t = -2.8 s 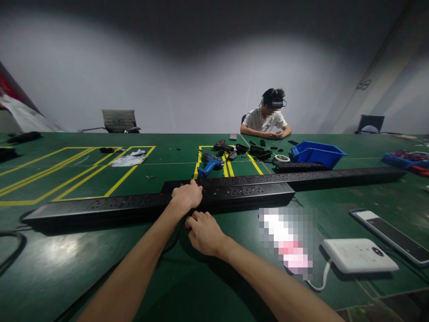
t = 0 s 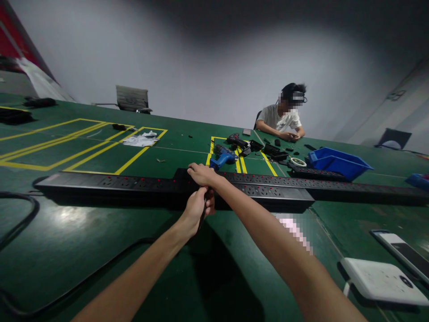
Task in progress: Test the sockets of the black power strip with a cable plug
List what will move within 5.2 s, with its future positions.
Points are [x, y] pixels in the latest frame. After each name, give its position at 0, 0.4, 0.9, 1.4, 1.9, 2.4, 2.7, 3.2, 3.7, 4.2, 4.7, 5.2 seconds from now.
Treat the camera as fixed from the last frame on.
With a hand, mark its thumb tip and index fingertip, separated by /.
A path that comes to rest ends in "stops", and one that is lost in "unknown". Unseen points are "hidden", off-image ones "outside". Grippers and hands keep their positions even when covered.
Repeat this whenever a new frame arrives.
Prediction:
black plug with power cable: [206, 186] [208, 186] [208, 185] [209, 185] [210, 185] [209, 186] [203, 183] [208, 178] stops
left hand: [211, 187]/[212, 194] [210, 187]/[210, 195] [208, 185]/[208, 194] [209, 185]/[210, 196] [208, 184]/[209, 194] [207, 188]/[210, 200] [198, 184]/[200, 194] [198, 166]/[199, 167] [202, 170]/[203, 170] [201, 175]/[203, 169] stops
right hand: [188, 168]/[189, 166] [189, 169]/[189, 166] [189, 170]/[188, 165] [190, 168]/[189, 164] [190, 167]/[188, 166] [193, 168]/[190, 164] [195, 165]/[193, 164] [217, 167]/[215, 166] [216, 172]/[213, 170] [209, 162]/[209, 167] [205, 165]/[206, 168] [206, 164]/[206, 168]

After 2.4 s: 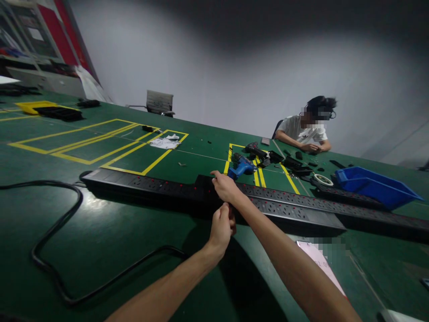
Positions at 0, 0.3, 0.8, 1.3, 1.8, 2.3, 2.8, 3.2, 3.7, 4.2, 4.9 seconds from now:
black plug with power cable: [229, 198] [224, 194] [228, 189] [228, 189] [229, 188] [229, 193] [229, 192] [231, 197] stops
left hand: [229, 201]/[231, 214] [221, 196]/[222, 207] [220, 177]/[221, 177] [222, 181]/[223, 180] [221, 185]/[223, 179] [222, 186]/[223, 179] [222, 185]/[226, 179] [218, 198]/[226, 196] [219, 196]/[228, 193] [222, 197]/[228, 192] [226, 209]/[228, 193]
right hand: [214, 178]/[211, 172] [217, 175]/[214, 173] [238, 179]/[235, 177] [236, 184]/[233, 181] [231, 174]/[229, 177] [227, 176]/[227, 178] [228, 175]/[226, 178] [255, 171]/[247, 173] [229, 197]/[236, 178] [231, 203]/[234, 176] [260, 209]/[249, 186]

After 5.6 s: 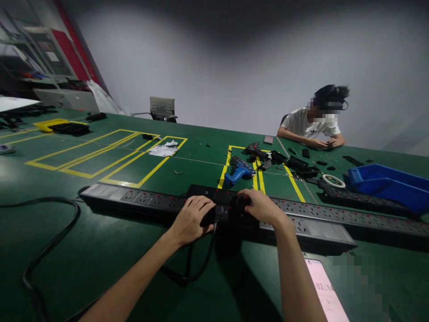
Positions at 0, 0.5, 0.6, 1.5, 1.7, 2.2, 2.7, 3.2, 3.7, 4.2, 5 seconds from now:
right hand: [250, 206]/[239, 193] [253, 206]/[240, 197] [252, 208]/[240, 198] [233, 217]/[228, 210] [231, 219]/[226, 210] [232, 220]/[233, 204] [218, 222]/[220, 202] [212, 214]/[217, 206] [214, 211]/[217, 206] stops

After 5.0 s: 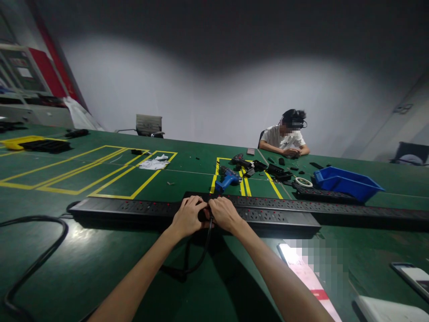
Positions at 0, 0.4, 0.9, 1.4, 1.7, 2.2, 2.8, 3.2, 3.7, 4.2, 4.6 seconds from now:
black plug with power cable: [212, 214] [212, 213] [213, 212] [215, 220] [215, 239] [211, 245] stops
left hand: [210, 220]/[208, 208] [210, 220]/[208, 208] [211, 221]/[209, 207] [208, 220]/[210, 208] [202, 224]/[202, 200] [194, 224]/[194, 193] [180, 222]/[178, 199] [179, 221]/[178, 197] [177, 220]/[178, 194] [176, 220]/[174, 200] [177, 211]/[174, 197]
right hand: [211, 208]/[212, 208] [211, 207]/[212, 207] [209, 209]/[213, 207] [208, 220]/[214, 214] [205, 240]/[214, 235] [204, 245]/[212, 241] stops

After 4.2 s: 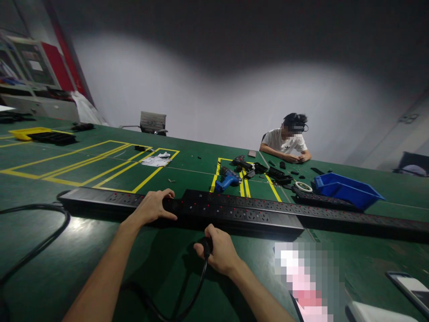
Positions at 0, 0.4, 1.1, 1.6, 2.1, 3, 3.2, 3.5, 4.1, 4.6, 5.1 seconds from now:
black plug with power cable: [207, 244] [208, 241] [213, 232] [204, 207] [204, 208] [201, 204] [205, 205] [205, 208] [205, 210] stops
left hand: [175, 216]/[174, 197] [176, 208]/[174, 194] [211, 244]/[201, 253] [205, 212]/[198, 226] [206, 210]/[200, 224] [207, 208]/[204, 200] [207, 207]/[207, 202] [215, 204]/[209, 204] [215, 209]/[211, 203] stops
right hand: [200, 245]/[207, 239] [200, 243]/[208, 237] [215, 238]/[217, 227] [213, 235]/[213, 232] [213, 238]/[213, 234] [213, 238]/[213, 234] stops

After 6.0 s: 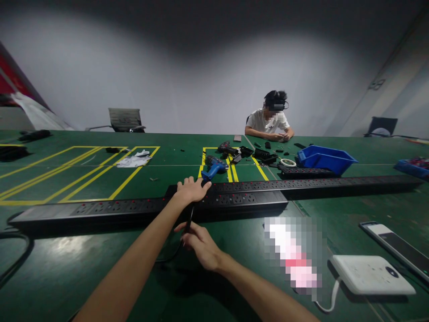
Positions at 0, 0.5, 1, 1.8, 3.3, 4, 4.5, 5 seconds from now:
left hand: [210, 182]/[202, 180] [214, 176]/[207, 185] [213, 176]/[207, 186] [203, 174]/[202, 180] [186, 206]/[192, 212] [191, 212]/[194, 195] [190, 210]/[194, 200] [196, 213]/[193, 198]
right hand: [186, 234]/[177, 232] [186, 223]/[183, 238] [186, 224]/[183, 239] [206, 198]/[203, 207] [192, 174]/[191, 178] [205, 207]/[196, 199] [201, 213]/[196, 200] [211, 208]/[211, 206]

